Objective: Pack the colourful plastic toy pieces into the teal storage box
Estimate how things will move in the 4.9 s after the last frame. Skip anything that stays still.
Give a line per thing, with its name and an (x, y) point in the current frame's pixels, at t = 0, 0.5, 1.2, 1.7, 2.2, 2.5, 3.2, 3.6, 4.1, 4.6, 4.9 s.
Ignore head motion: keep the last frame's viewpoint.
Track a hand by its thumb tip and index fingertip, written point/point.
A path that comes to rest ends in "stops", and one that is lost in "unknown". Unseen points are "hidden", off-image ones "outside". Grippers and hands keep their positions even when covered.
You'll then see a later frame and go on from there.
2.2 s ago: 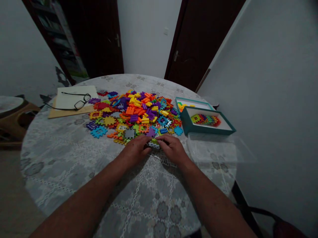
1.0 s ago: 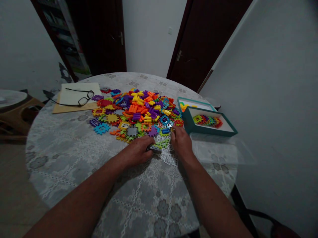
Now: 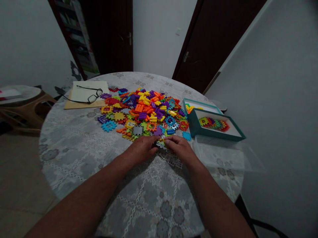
stack of grey and green gear tiles: (160, 143) (160, 143) (161, 141) (161, 139) (163, 138) (162, 139) (162, 139) (163, 139) (209, 112) (206, 115) (204, 117)
left hand: (155, 149)/(163, 139) (156, 150)/(162, 138) (157, 144)/(163, 136) (157, 141)/(161, 132) (158, 147)/(161, 129) (157, 146)/(161, 130) (153, 145)/(160, 132) (155, 146)/(163, 132) (164, 147)/(168, 132) (163, 147)/(167, 133) (162, 147)/(167, 135)
right hand: (165, 141)/(162, 142) (164, 140)/(162, 144) (162, 147)/(159, 139) (163, 145)/(160, 137) (162, 141)/(162, 136) (161, 142)/(160, 137) (160, 143)/(159, 137) (161, 144)/(161, 139) (209, 112)/(209, 115) (198, 118)/(200, 119) (198, 119)/(202, 117)

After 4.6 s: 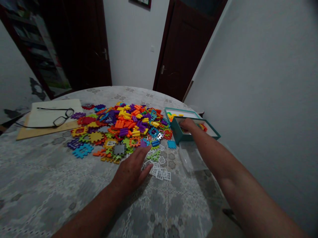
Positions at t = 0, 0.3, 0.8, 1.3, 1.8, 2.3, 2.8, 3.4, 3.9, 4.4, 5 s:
stack of grey and green gear tiles: (186, 123) (184, 125) (182, 129) stops
left hand: (149, 163)/(152, 148) (149, 163)/(152, 149) (148, 162)/(152, 150) (146, 160)/(149, 149) (93, 139)/(95, 131) (107, 145)/(98, 142) (124, 152)/(119, 154) (131, 151)/(130, 151) (130, 152)/(134, 147) (138, 155)/(141, 147) (134, 154)/(136, 142)

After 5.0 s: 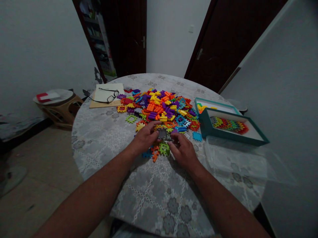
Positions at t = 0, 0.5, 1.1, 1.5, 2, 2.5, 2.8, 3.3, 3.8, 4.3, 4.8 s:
stack of grey, yellow, green and purple gear tiles: (162, 134) (160, 131) (166, 134) (161, 130) (163, 130) (169, 137) (172, 140) (174, 146) (174, 146) (178, 141) (214, 117)
left hand: (160, 134)/(163, 124) (159, 130)/(160, 126) (163, 134)/(164, 130) (159, 130)/(163, 126) (158, 133)/(163, 127) (163, 139)/(170, 134) (166, 142)/(172, 137) (166, 148)/(171, 143) (166, 148)/(174, 142) (168, 145)/(172, 139) (168, 145)/(171, 142)
right hand: (169, 144)/(169, 138) (174, 142)/(171, 143) (177, 137)/(174, 136) (176, 138)/(174, 132) (179, 138)/(178, 132) (177, 141)/(170, 139) (180, 145)/(171, 144) (181, 149)/(173, 144) (173, 151)/(170, 142) (182, 144)/(179, 138) (215, 115)/(217, 114)

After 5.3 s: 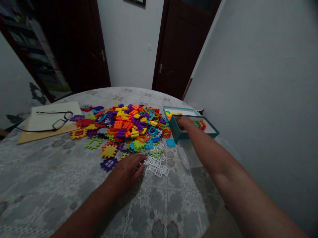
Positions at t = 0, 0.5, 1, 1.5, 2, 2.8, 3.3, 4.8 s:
stack of grey, blue and orange gear tiles: hidden hidden hidden hidden (142, 156) (126, 145) (128, 145) (130, 148)
left hand: (142, 165)/(147, 161) (143, 165)/(147, 161) (132, 154)/(136, 152) (135, 158)/(138, 153) (139, 159)/(142, 156) (126, 145)/(124, 146) (127, 148)/(128, 144) (129, 150)/(129, 143)
right hand: (174, 125)/(179, 125) (179, 125)/(177, 125) (163, 133)/(160, 131) (148, 154)/(146, 154) (147, 157)/(142, 156) (150, 152)/(149, 150) (149, 152)/(146, 147) (150, 148)/(147, 147)

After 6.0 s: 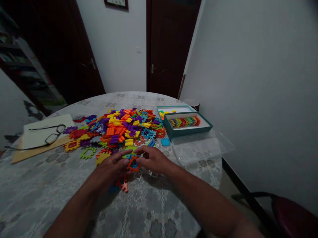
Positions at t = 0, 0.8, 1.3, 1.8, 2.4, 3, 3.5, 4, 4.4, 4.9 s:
stack of grey, blue and orange gear tiles: (134, 163) (173, 121) (173, 122) (172, 121) (171, 120) (172, 123) (173, 126) stops
lime green open gear frame: hidden (152, 157) (152, 157) (152, 157) (152, 157) (152, 157) (152, 157) (150, 159) (149, 153) (148, 149)
left hand: (132, 159)/(133, 151) (132, 161)/(132, 156) (131, 163)/(133, 156) (134, 164)/(135, 157) (135, 166)/(136, 158) (135, 166)/(136, 159) (118, 152)/(117, 150) (124, 159)/(126, 152) (126, 165)/(131, 155) (122, 162)/(126, 155)
right hand: (137, 161)/(134, 154) (173, 117)/(174, 114) (170, 122)/(171, 121) stops

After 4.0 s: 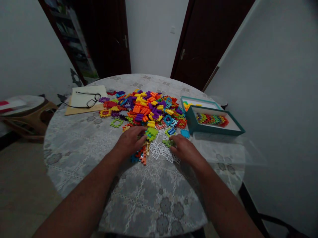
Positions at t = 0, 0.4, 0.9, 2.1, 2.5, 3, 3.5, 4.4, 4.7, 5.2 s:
lime green open gear frame: (168, 143) (168, 138) (169, 134) (167, 137) (168, 136) (169, 136) (167, 137) (164, 138) (162, 140) (160, 141)
lime green solid gear tile: (152, 134) (152, 134) (152, 134) (152, 134) (155, 133) (151, 127) (165, 139) (163, 139) (161, 141) (159, 142)
left hand: (146, 136)/(148, 130) (146, 142)/(151, 134) (144, 138)/(147, 133) (148, 147)/(149, 145) (152, 139)/(156, 133) (147, 128)/(149, 129) (154, 133)/(154, 136) (131, 126)/(131, 121) (135, 136)/(131, 128) (146, 134)/(146, 136)
right hand: (173, 147)/(169, 141) (172, 140)/(168, 137) (172, 137)/(169, 135) (169, 139)/(165, 134) (170, 140)/(167, 136) (169, 138)/(166, 133) (171, 134)/(167, 133) (166, 138)/(165, 135) (165, 141)/(163, 137) (164, 142)/(161, 139)

